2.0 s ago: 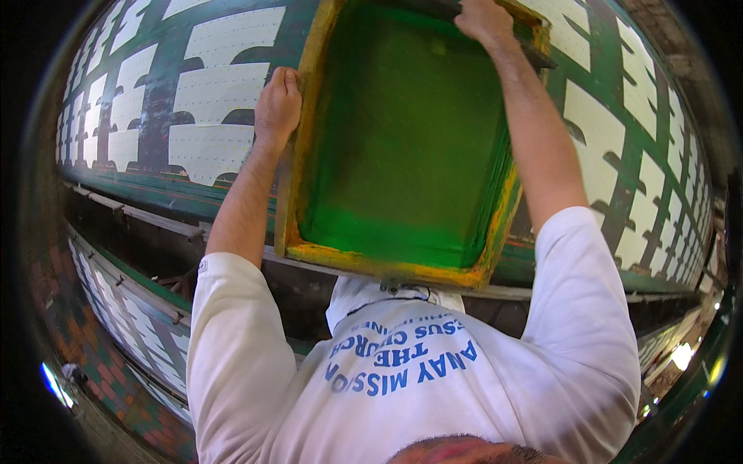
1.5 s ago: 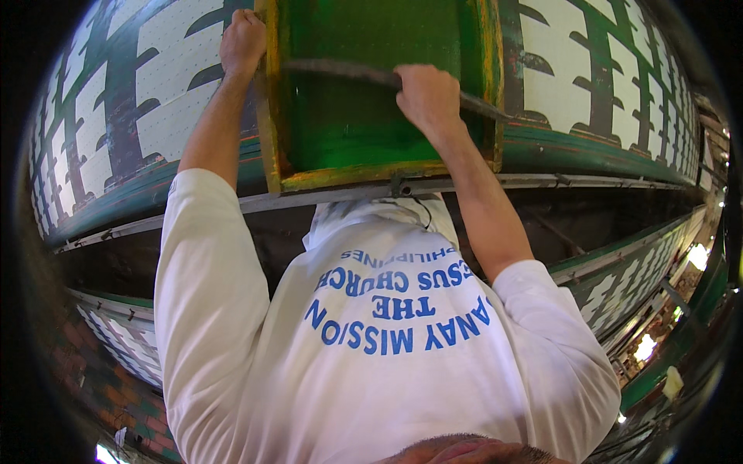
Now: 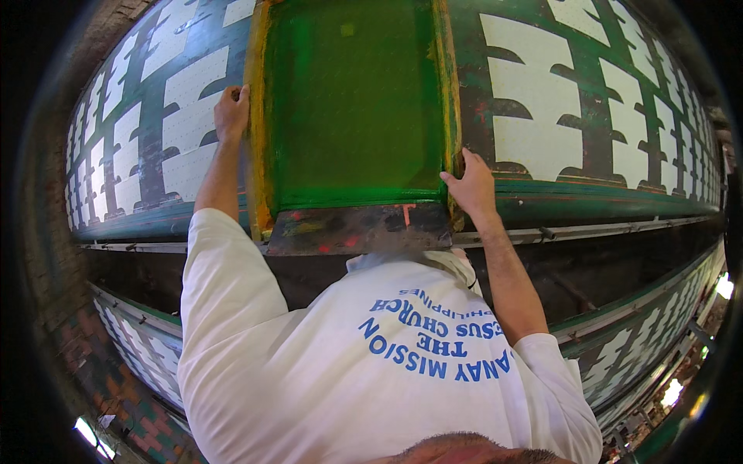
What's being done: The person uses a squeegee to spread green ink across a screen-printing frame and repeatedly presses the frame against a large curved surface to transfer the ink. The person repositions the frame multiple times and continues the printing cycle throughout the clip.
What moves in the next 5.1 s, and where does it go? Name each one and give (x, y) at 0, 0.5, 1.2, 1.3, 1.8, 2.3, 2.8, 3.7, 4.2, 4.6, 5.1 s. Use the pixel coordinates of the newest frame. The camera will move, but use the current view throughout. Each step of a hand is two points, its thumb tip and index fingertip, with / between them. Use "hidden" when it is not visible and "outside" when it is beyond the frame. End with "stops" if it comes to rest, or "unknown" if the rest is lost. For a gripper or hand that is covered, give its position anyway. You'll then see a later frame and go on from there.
wooden printing frame with green screen: (354, 99) (379, 89) (524, 100) (528, 100) (524, 109) (516, 109) stops
dark paint-stained squeegee: (360, 230) (376, 231) (529, 223) (530, 223) (531, 223) (533, 213) (538, 206) (513, 24) (510, 8) (509, 34) (531, 189)
left hand: (246, 86)/(239, 89) (248, 80)/(240, 81) (426, 59)/(406, 59) (430, 59)/(411, 58) (428, 61)/(409, 60) (436, 60)/(415, 57) (442, 59)/(423, 58) (429, 65)/(415, 71) (428, 66)/(414, 72) (426, 62)/(420, 68) (423, 55)/(414, 58)
right hand: (447, 172)/(464, 150) (474, 169)/(485, 146) (585, 178)/(589, 160) (585, 179)/(590, 160) (577, 189)/(586, 166) (556, 220)/(545, 197) (557, 213)/(547, 194) (525, 30)/(520, 26) (515, 5)/outside (522, 36)/(513, 33) (542, 188)/(534, 182)

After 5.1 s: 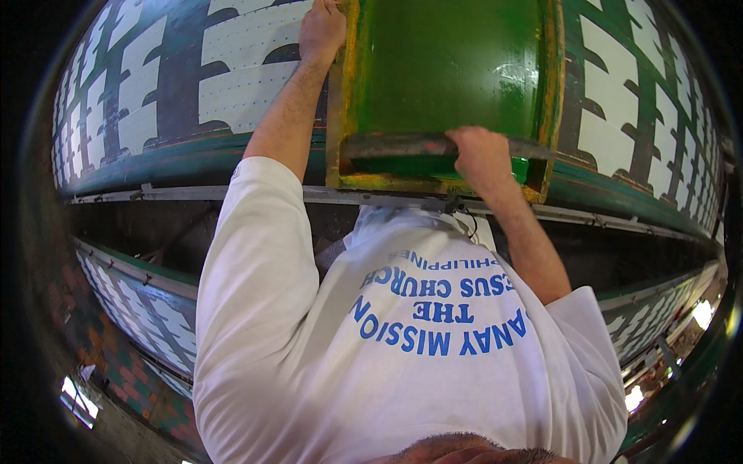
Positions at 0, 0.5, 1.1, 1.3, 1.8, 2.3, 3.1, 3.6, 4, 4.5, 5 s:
wooden printing frame with green screen: (448, 60) (451, 58) (434, 52) (455, 55) (459, 51) (577, 88) (603, 111) (583, 104) (595, 112) (592, 103) (595, 105)
dark paint-stained squeegee: (448, 146) (443, 170) (447, 186) (432, 186) (429, 192) (556, 200) (579, 205) (589, 206) (590, 200) (591, 177) (600, 52)
left hand: (330, 0)/(329, 4) (347, 4)/(326, 1) (329, 6)/(311, 6) (324, 7)/(307, 8) (309, 13)/(295, 12) (477, 9)/outside (538, 42)/(516, 32) (544, 49)/(521, 33) (561, 51)/(538, 41) (541, 38)/(525, 36) (541, 46)/(530, 46)
right hand: (464, 147)/(454, 138) (464, 180)/(449, 163) (515, 178)/(521, 156) (536, 149)/(546, 136) (537, 157)/(549, 139) (617, 171)/(621, 156) (629, 179)/(637, 168) (595, 222)/(590, 203) (603, 207)/(597, 189) (598, 185)/(597, 168) (608, 60)/(604, 54)

